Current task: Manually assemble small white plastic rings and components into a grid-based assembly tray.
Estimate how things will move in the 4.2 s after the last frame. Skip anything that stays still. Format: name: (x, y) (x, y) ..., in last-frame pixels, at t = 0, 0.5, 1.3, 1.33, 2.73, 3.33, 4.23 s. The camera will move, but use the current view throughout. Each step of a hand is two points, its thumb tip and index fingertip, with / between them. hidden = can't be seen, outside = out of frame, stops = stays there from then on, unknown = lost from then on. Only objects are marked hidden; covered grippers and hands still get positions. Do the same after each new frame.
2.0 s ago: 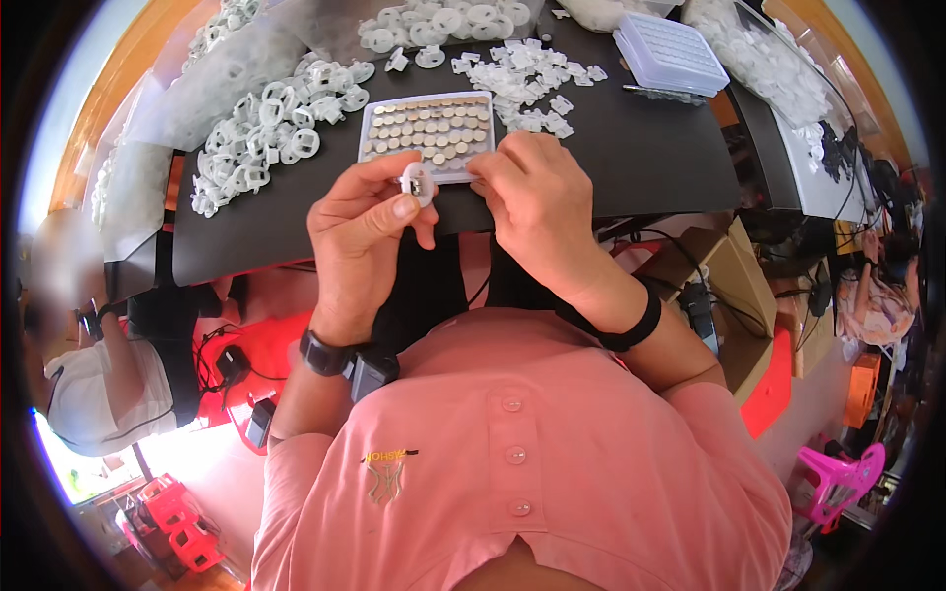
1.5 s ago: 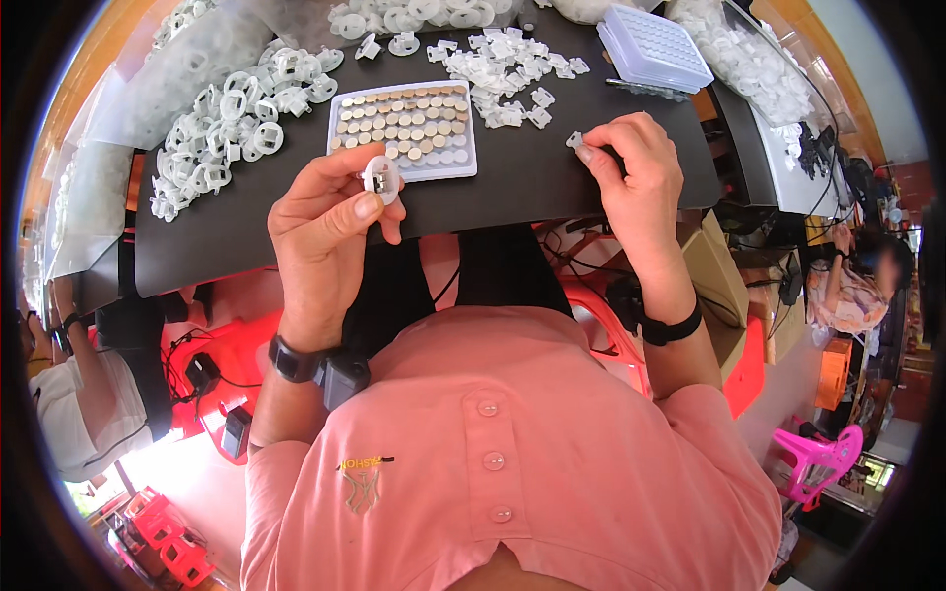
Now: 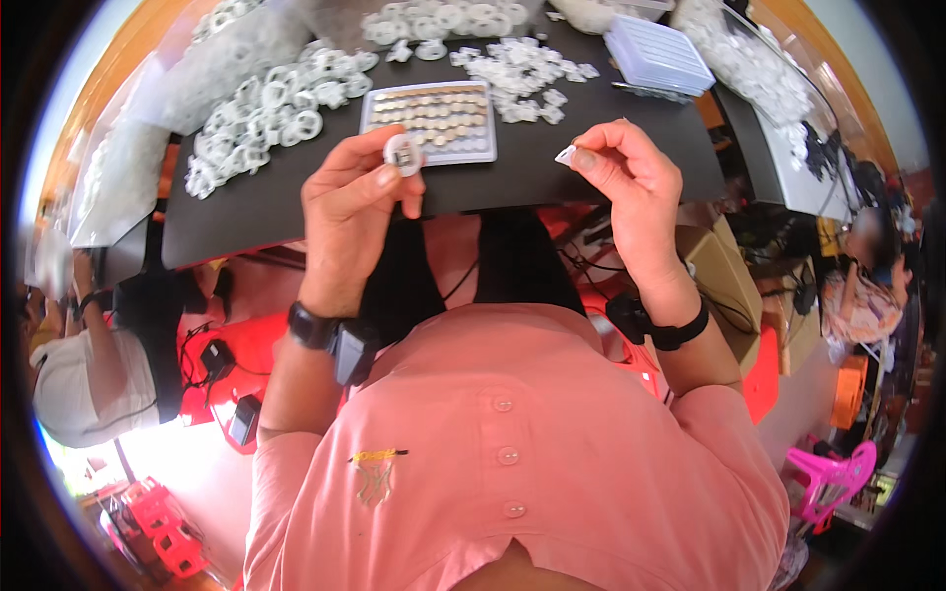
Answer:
white plastic ring housing: (402, 154) (382, 148) (386, 150) (386, 150) (406, 155) outside hidden
small white plastic cover: (566, 155) (389, 140) hidden hidden hidden hidden hidden
left hand: (385, 167)/(398, 125) (357, 152)/(386, 126) (360, 149)/(391, 127) (361, 150)/(390, 127) (383, 150)/(406, 136) (308, 134)/(288, 111) (346, 147)/(344, 138)
right hand: (572, 156)/(580, 151) (400, 132)/(404, 138) (394, 138)/(401, 145) (394, 138)/(401, 145) (405, 146)/(403, 121) outside (365, 143)/(360, 143)

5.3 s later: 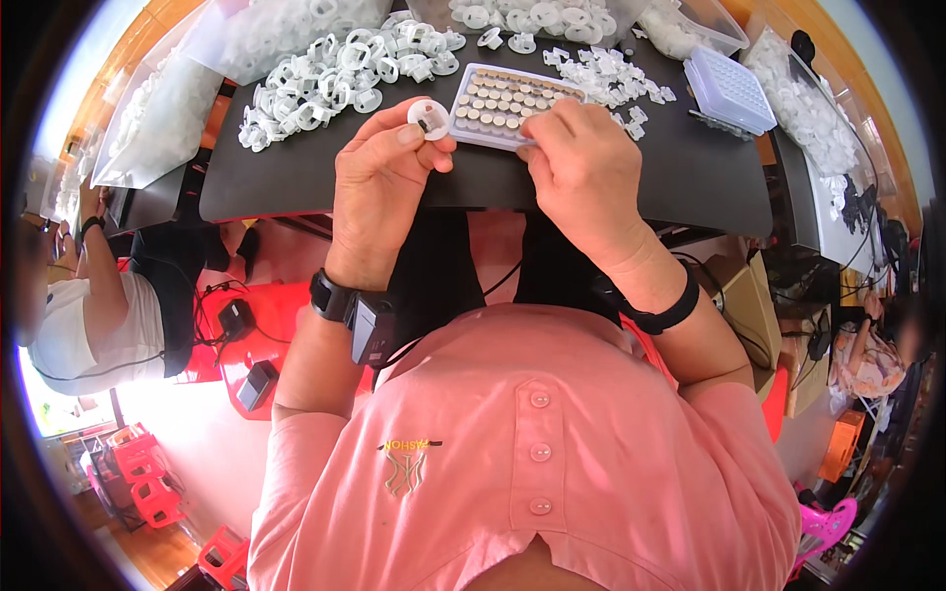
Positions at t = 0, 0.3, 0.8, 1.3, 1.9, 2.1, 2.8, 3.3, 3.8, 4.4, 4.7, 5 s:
white plastic ring housing: (429, 120) (448, 131) (470, 145) (483, 149) (489, 145) (485, 151) (487, 153) (494, 158) (491, 155) stops
silver button battery: hidden hidden hidden hidden (498, 145) (490, 153) (490, 165) (499, 162) hidden hidden hidden hidden
left hand: (408, 130)/(432, 104) (427, 140)/(446, 112) (443, 150)/(473, 124) (456, 150)/(485, 129) (464, 143)/(492, 126) (467, 145)/(486, 131) (471, 148)/(490, 132) (478, 151)/(497, 137) (472, 145)/(494, 131) stops
right hand: (538, 145)/(541, 140) (554, 162)/(550, 155) (588, 129)/(585, 122) (574, 128)/(567, 119) (514, 137)/(516, 129) (503, 152)/(507, 149) (499, 169)/(499, 169) (508, 160)/(517, 156) (509, 161)/(514, 165) (516, 163)/(523, 154) (513, 166)/(512, 154) (503, 154)/(510, 151)

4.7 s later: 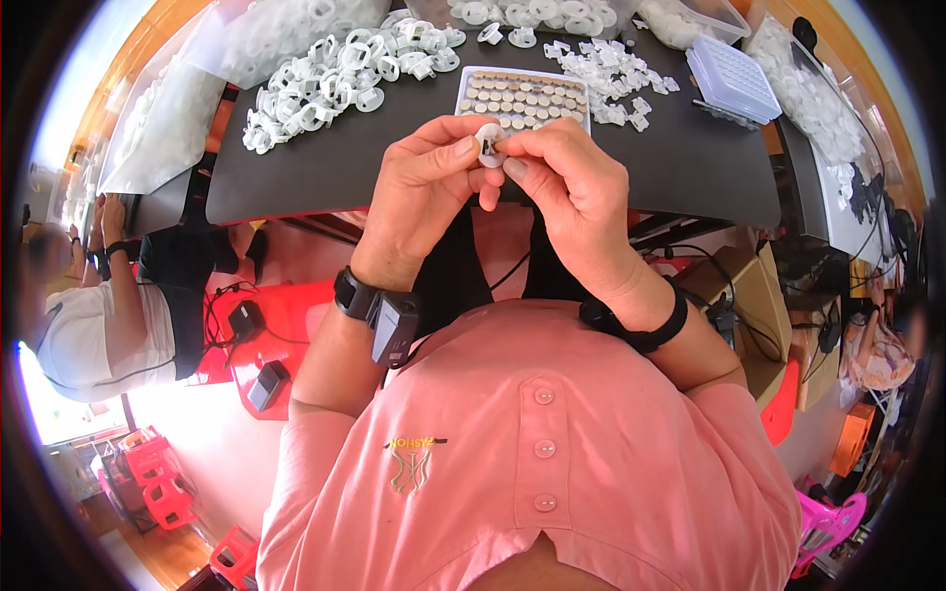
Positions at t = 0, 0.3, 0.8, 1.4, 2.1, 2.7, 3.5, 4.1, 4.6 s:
white plastic ring housing: (491, 145) (489, 147) (491, 148) (503, 105) (497, 162) (494, 156) (472, 134) (464, 132) (430, 101)
left hand: (465, 138)/(492, 126) (471, 141)/(493, 127) (467, 138)/(495, 126) (512, 117)/(509, 97) (483, 164)/(494, 141) (476, 153)/(492, 135) (459, 134)/(474, 117) (432, 131)/(462, 119) (380, 95)/(416, 87)
right hand: (514, 161)/(512, 149) (504, 149)/(510, 146) (507, 148)/(513, 146) (566, 143)/(574, 140) (556, 133)/(550, 131) (552, 130)/(551, 126) (515, 176)/(516, 167) (451, 256)/(456, 253) (601, 201)/(600, 191)

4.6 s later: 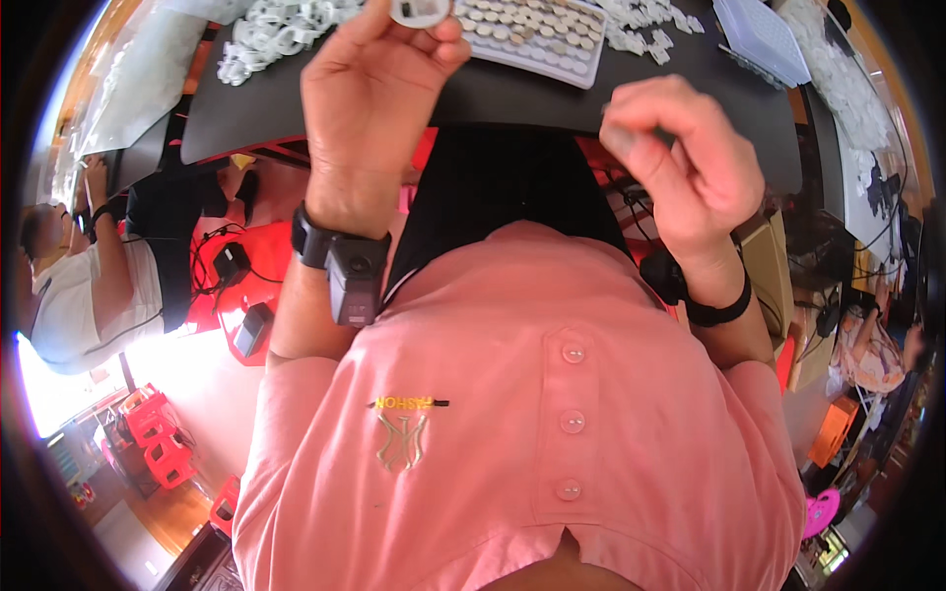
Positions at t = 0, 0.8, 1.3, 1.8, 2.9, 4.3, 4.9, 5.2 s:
white plastic ring housing: (421, 6) (429, 24) (433, 25) (437, 29) (520, 62) (508, 72) (489, 60) (491, 62)
left hand: (362, 1)/outside (382, 20)/(421, 2) (389, 20)/(427, 7) (396, 24)/(425, 8) (482, 50)/(513, 40) (478, 59)/(506, 46) (457, 51)/(486, 38) (460, 53)/(488, 40)
right hand: (623, 129)/(623, 115) (533, 209)/(536, 203) (528, 203)/(532, 199) (545, 220)/(540, 209) (548, 53)/(539, 39) (532, 72)/(540, 67) (582, 46)/(570, 40) (577, 52)/(570, 49)

